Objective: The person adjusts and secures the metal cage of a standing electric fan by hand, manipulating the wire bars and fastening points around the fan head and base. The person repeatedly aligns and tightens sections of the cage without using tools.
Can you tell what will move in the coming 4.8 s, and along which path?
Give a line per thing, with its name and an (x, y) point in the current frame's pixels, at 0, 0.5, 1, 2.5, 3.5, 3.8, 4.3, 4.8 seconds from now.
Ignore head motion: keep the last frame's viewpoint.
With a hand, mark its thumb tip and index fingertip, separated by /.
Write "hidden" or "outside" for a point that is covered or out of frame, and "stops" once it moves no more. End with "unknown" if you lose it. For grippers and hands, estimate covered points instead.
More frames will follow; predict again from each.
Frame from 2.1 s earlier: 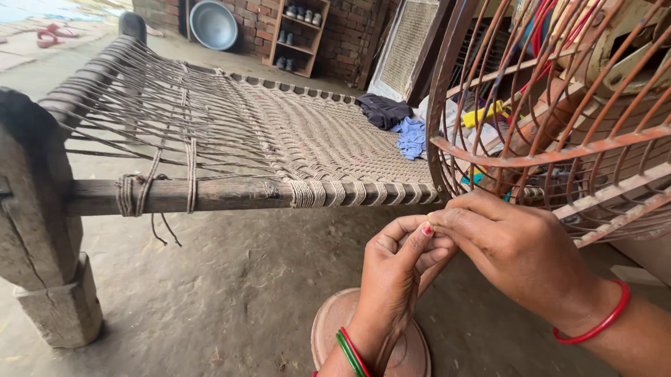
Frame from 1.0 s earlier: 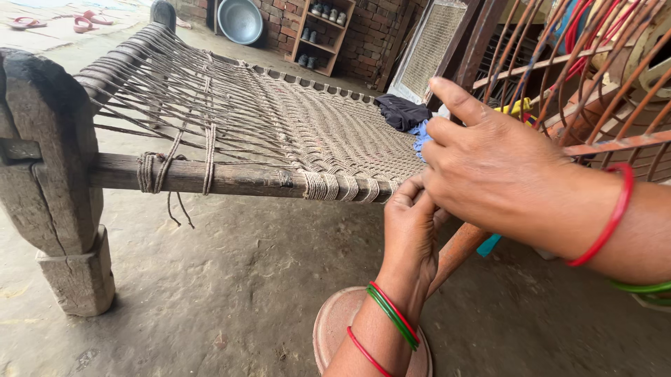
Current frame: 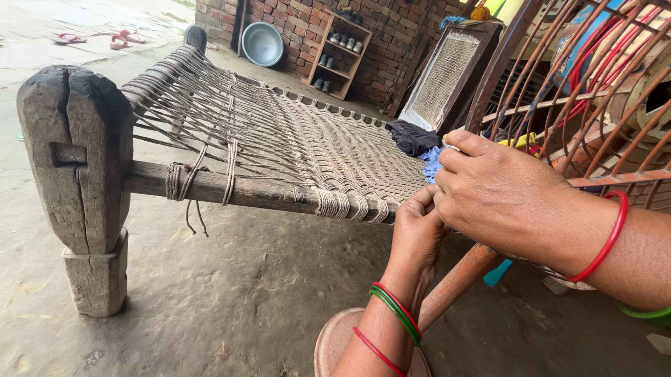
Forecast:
rusty orange pedestal fan with wire cage: (587, 141) (589, 143) (595, 139) (639, 136) (576, 151) stops
left hand: (455, 203)/(456, 197) (455, 205)/(460, 198) (458, 202)/(460, 194) (447, 185)/(454, 179) (453, 189)/(457, 186) (453, 189)/(454, 193) (454, 189)/(455, 189) (451, 188)/(456, 186)
right hand: (469, 204)/(475, 197) (466, 205)/(472, 198) (466, 202)/(462, 195) (439, 201)/(447, 196) (454, 205)/(453, 196) stops

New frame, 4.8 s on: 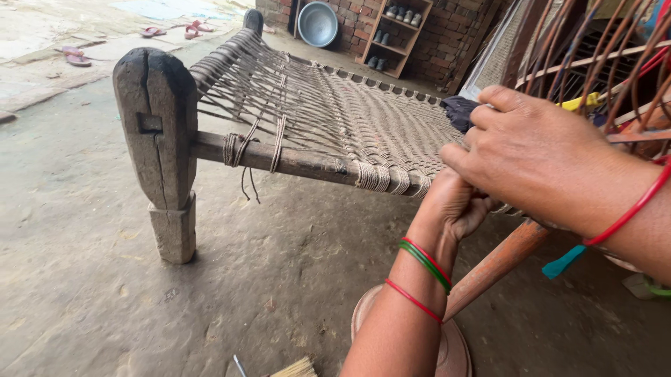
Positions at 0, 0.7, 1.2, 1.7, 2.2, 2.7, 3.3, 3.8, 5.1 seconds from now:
rusty orange pedestal fan with wire cage: (624, 105) (578, 89) (594, 86) (607, 91) (623, 94) (637, 103) (642, 101) stops
left hand: (486, 156)/(493, 155) (485, 153)/(491, 156) (490, 155)/(496, 156) (489, 167)/(491, 161) (495, 175)/(496, 160) (506, 181)/(499, 171) (508, 181)/(508, 162) (503, 179)/(503, 163) (498, 163)/(503, 154)
right hand: (483, 164)/(483, 158) (483, 164)/(480, 155) (488, 170)/(482, 161) (487, 168)/(478, 163) (508, 161)/(515, 154) (515, 161)/(519, 158) (516, 164)/(519, 158) (516, 164)/(521, 159) (507, 166)/(515, 160)

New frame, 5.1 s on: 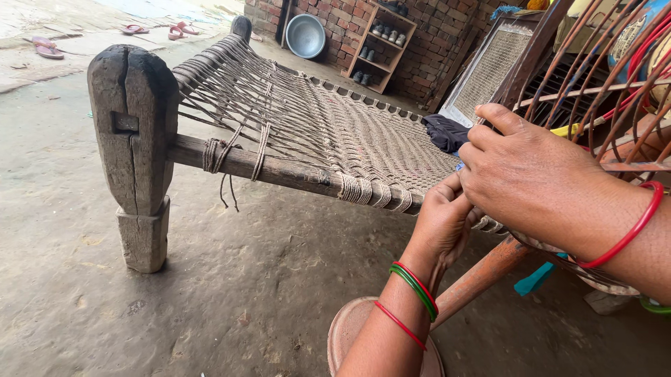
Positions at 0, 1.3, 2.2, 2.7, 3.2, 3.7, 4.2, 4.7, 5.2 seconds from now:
rusty orange pedestal fan with wire cage: (613, 128) (606, 127) (603, 132) (615, 153) outside outside outside outside (657, 127)
left hand: (481, 181)/(486, 172) (477, 182)/(483, 173) (467, 182)/(485, 177) (459, 170)/(477, 162) (494, 23)/(528, 23) (647, 1)/outside outside outside (600, 60)/(584, 32)
right hand: (492, 184)/(499, 179) (488, 184)/(491, 178) (484, 191)/(480, 185) unknown

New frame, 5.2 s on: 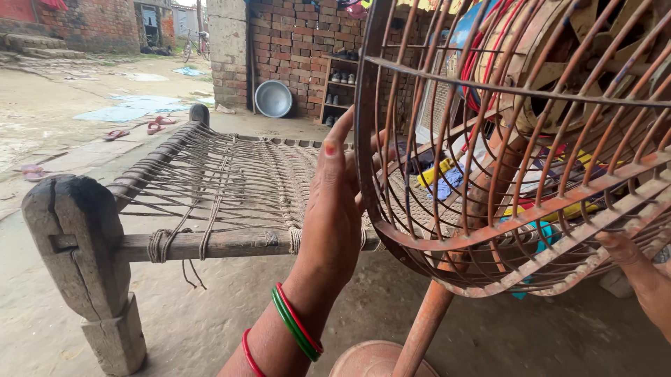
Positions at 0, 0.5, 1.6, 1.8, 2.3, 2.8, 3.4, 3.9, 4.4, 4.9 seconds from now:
rusty orange pedestal fan with wire cage: (508, 141) (516, 156) (526, 156) (535, 148) (556, 138) (590, 131) (617, 151) (633, 186) (629, 177) (607, 170)
left hand: (329, 148)/(351, 112) (324, 180)/(356, 157) (502, 186)/(448, 112) (546, 213)/(489, 118) (637, 240)/(584, 148) (638, 256)/(611, 162) (634, 262)/(609, 168) (531, 319)/(534, 306) (535, 337)/(538, 313) (527, 313)/(535, 304)
right hand: (616, 247)/(600, 240) (543, 328)/(593, 295) (428, 273)/(436, 263) (428, 275)/(435, 264) (440, 273)/(446, 262) (466, 292)/(470, 280) outside/(545, 358) (592, 362)/(587, 345) (573, 342)/(575, 327) (564, 333)/(571, 325)

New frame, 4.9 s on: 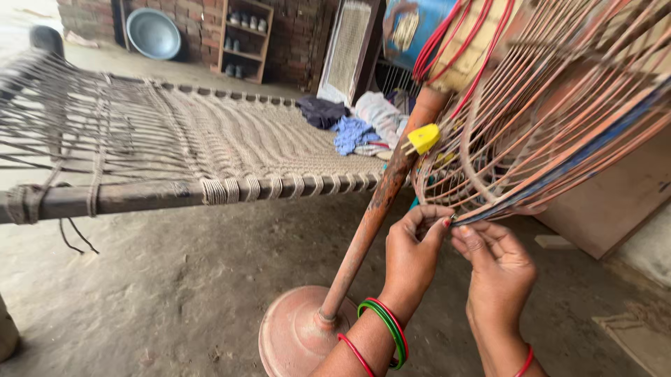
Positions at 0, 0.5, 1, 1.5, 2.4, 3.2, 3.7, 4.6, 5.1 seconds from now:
rusty orange pedestal fan with wire cage: (493, 115) (474, 138) (473, 141) (471, 142) (507, 150) (502, 137) (467, 133) (455, 139) (462, 137)
right hand: (467, 231)/(470, 225) (465, 230)/(469, 225) (464, 231)/(468, 224) (463, 227)/(473, 223) (477, 234)/(486, 230) (475, 228)/(482, 223) (464, 225)/(473, 218) (457, 223)/(462, 214) (456, 224)/(461, 214)

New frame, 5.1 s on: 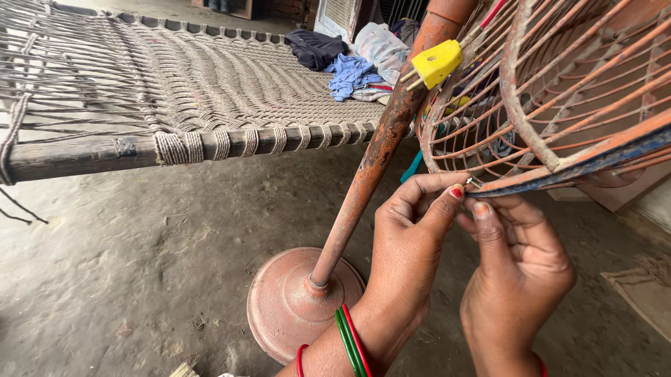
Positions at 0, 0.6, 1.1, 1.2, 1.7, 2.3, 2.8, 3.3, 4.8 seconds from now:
left hand: (457, 191)/(465, 179) (460, 183)/(463, 177) (443, 227)/(473, 179) (445, 226)/(474, 180) (440, 228)/(468, 182) (436, 231)/(472, 184) (435, 231)/(464, 179) (437, 239)/(472, 184) (426, 252)/(464, 189)

